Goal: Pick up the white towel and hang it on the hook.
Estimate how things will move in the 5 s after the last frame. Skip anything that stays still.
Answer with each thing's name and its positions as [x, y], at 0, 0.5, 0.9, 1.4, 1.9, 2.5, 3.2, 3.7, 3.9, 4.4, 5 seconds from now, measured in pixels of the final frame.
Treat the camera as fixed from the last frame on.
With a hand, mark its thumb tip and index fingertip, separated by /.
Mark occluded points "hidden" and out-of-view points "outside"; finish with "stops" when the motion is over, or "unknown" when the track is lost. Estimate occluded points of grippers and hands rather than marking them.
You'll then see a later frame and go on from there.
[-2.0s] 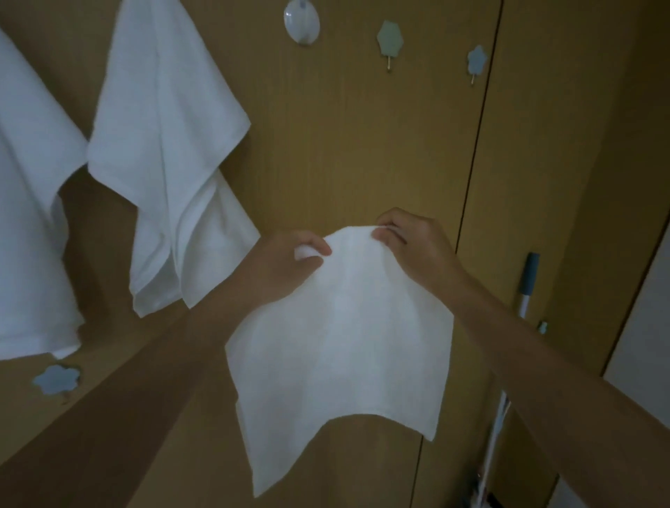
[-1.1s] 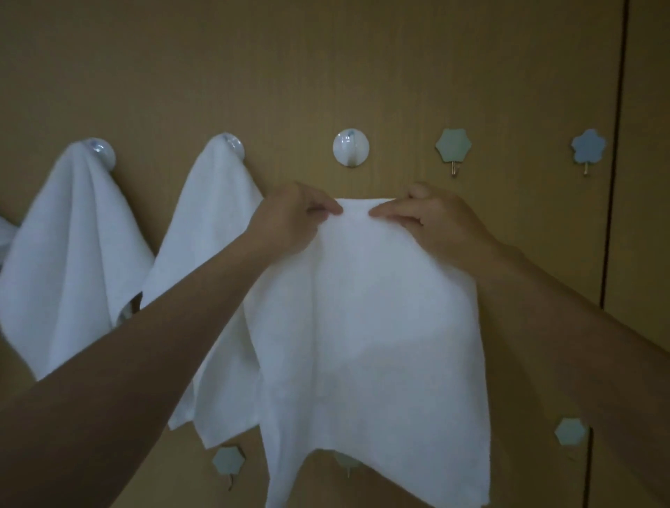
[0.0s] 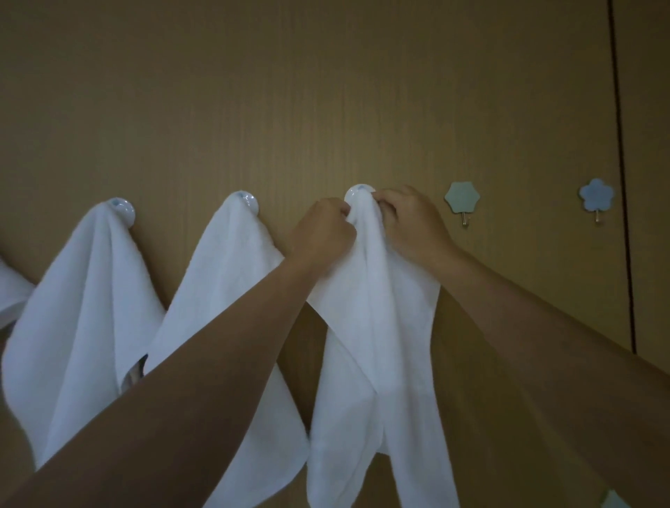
white towel: [377, 340] [379, 342] [383, 343] [372, 344] [370, 344] [373, 351] [365, 381] [365, 381] [365, 381] hidden hidden
left hand: [338, 218]/[351, 221] [344, 221]/[340, 220] [341, 230]/[346, 233] [358, 226]/[353, 197] [358, 220]/[355, 187] [353, 215]/[345, 196] [347, 295]/[329, 241] outside outside unknown
right hand: [384, 202]/[370, 201] [392, 217]/[398, 233] [398, 217]/[391, 220] [370, 220]/[373, 219] [375, 217]/[372, 238] [364, 215]/[365, 191] [373, 294]/[393, 245] outside/[329, 486] outside unknown

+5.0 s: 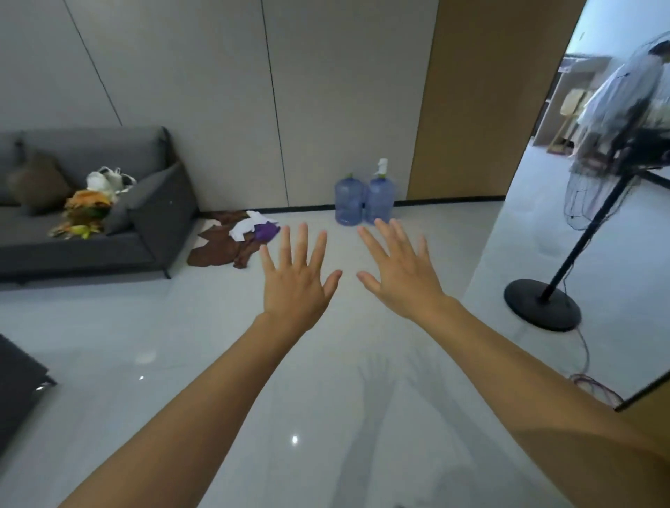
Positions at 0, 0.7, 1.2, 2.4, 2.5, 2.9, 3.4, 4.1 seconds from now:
left hand: [339, 267]/[320, 225] [297, 159]/[282, 143] [255, 139]/[245, 127] [233, 142]/[225, 144] [230, 147]/[223, 149] [231, 167]/[225, 170] [247, 220]/[242, 220] [243, 227]/[243, 229]
right hand: [358, 267]/[363, 222] [303, 159]/[301, 132] [270, 136]/[270, 116] [243, 144]/[239, 135] [242, 149]/[238, 142] [239, 165]/[236, 161] [250, 213]/[246, 209] [251, 227]/[249, 227]

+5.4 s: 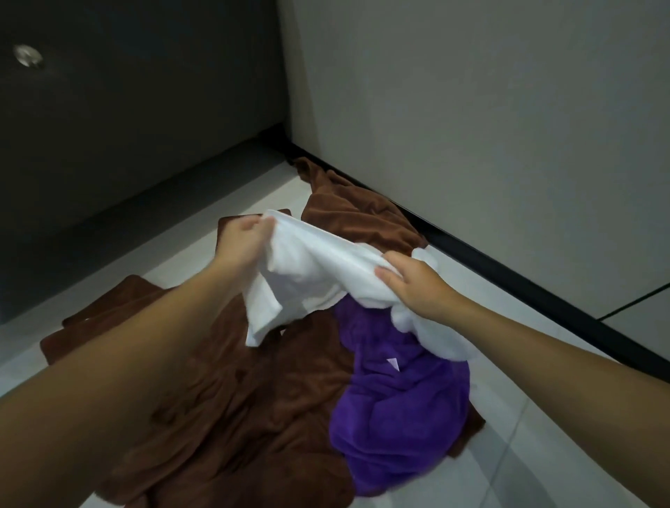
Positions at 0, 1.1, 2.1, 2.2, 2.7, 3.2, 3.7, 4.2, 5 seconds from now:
white towel: [330, 272] [314, 296] [332, 288] [333, 288] [333, 289] [316, 278] [302, 275] [294, 266] [288, 272]
left hand: [272, 215]/[282, 230] [296, 255]/[310, 241] [335, 251]/[334, 251] [334, 253]/[332, 257] [336, 257]/[327, 272] [266, 200]/[282, 204] [202, 170]/[221, 171] [164, 175]/[177, 174] [239, 162]/[249, 164]
right hand: [378, 268]/[383, 278] [326, 270]/[322, 272] [341, 255]/[336, 247] [340, 254]/[341, 249] [334, 251]/[341, 255] [329, 282]/[327, 272] [404, 277]/[385, 277] [410, 244]/[425, 252] [430, 216]/[422, 213]

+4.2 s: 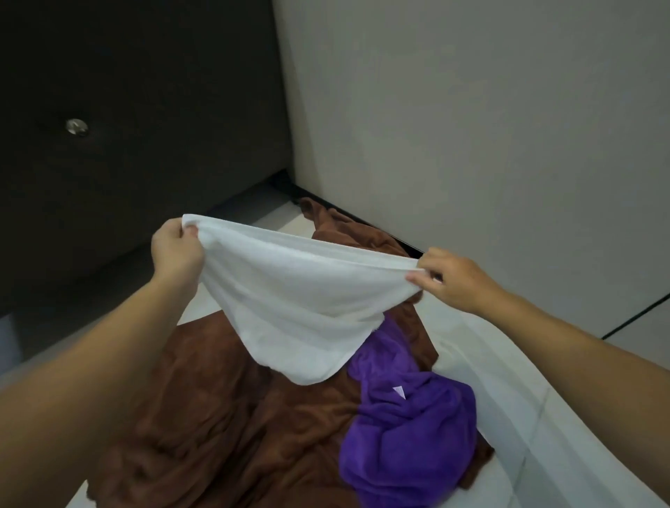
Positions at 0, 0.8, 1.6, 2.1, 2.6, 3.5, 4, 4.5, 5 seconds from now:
white towel: [304, 299] [298, 304] [288, 291] [300, 288] [316, 300] [312, 272] [295, 277] [288, 216] hidden
left hand: [189, 222]/[199, 221] [255, 210]/[263, 211] [210, 185]/[216, 188] [187, 212]/[191, 218] [257, 237]/[247, 225] [269, 158]/[268, 166] [214, 190]/[209, 192] [177, 123]/[175, 131] unknown
right hand: [408, 275]/[421, 282] [423, 250]/[416, 248] [371, 308]/[367, 298] [407, 266]/[410, 256] [396, 244]/[389, 244] [379, 295]/[374, 291] [372, 298]/[379, 295] [423, 235]/[421, 240] unknown

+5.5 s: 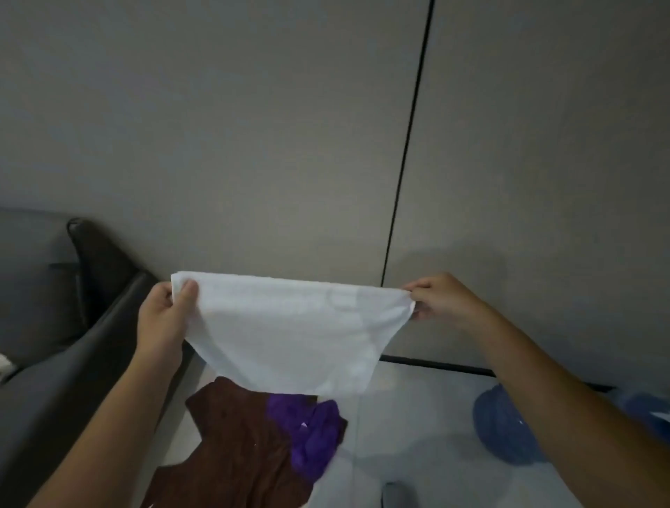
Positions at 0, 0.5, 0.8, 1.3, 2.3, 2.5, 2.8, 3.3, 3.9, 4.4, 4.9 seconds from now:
white towel: [293, 330] [378, 362] outside hidden hidden hidden hidden hidden hidden hidden hidden
left hand: [191, 279]/[192, 286] [307, 261]/[308, 267] [450, 352]/[447, 357] unknown
right hand: [411, 298]/[398, 297] [551, 434]/[548, 435] outside unknown

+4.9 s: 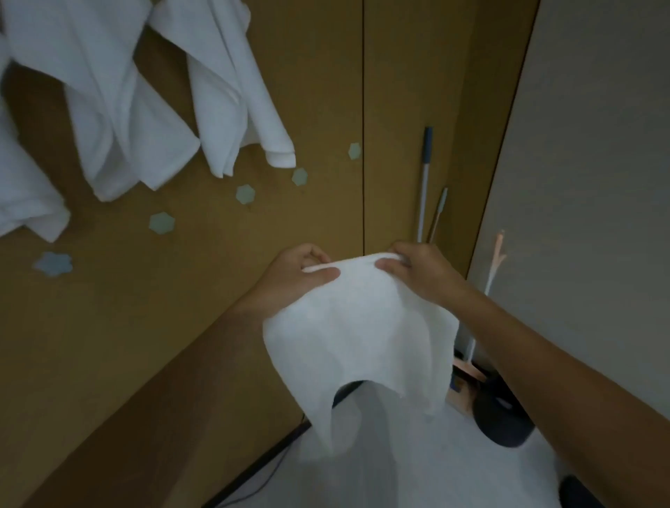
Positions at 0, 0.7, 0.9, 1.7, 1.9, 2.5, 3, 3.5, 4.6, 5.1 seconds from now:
white towel: [361, 330] [337, 195] [329, 167] [321, 89] [299, 73] [283, 71] [290, 85] [298, 84] [292, 72] [292, 72]
left hand: [338, 269]/[330, 265] [313, 124]/[330, 127] [320, 95]/[328, 93] outside outside outside outside outside [328, 114]/[305, 89] [335, 221]/[304, 206]
right hand: [377, 260]/[386, 268] [346, 118]/[349, 123] [340, 86]/[342, 93] outside outside outside outside outside [327, 102]/[318, 76] [343, 216]/[332, 185]

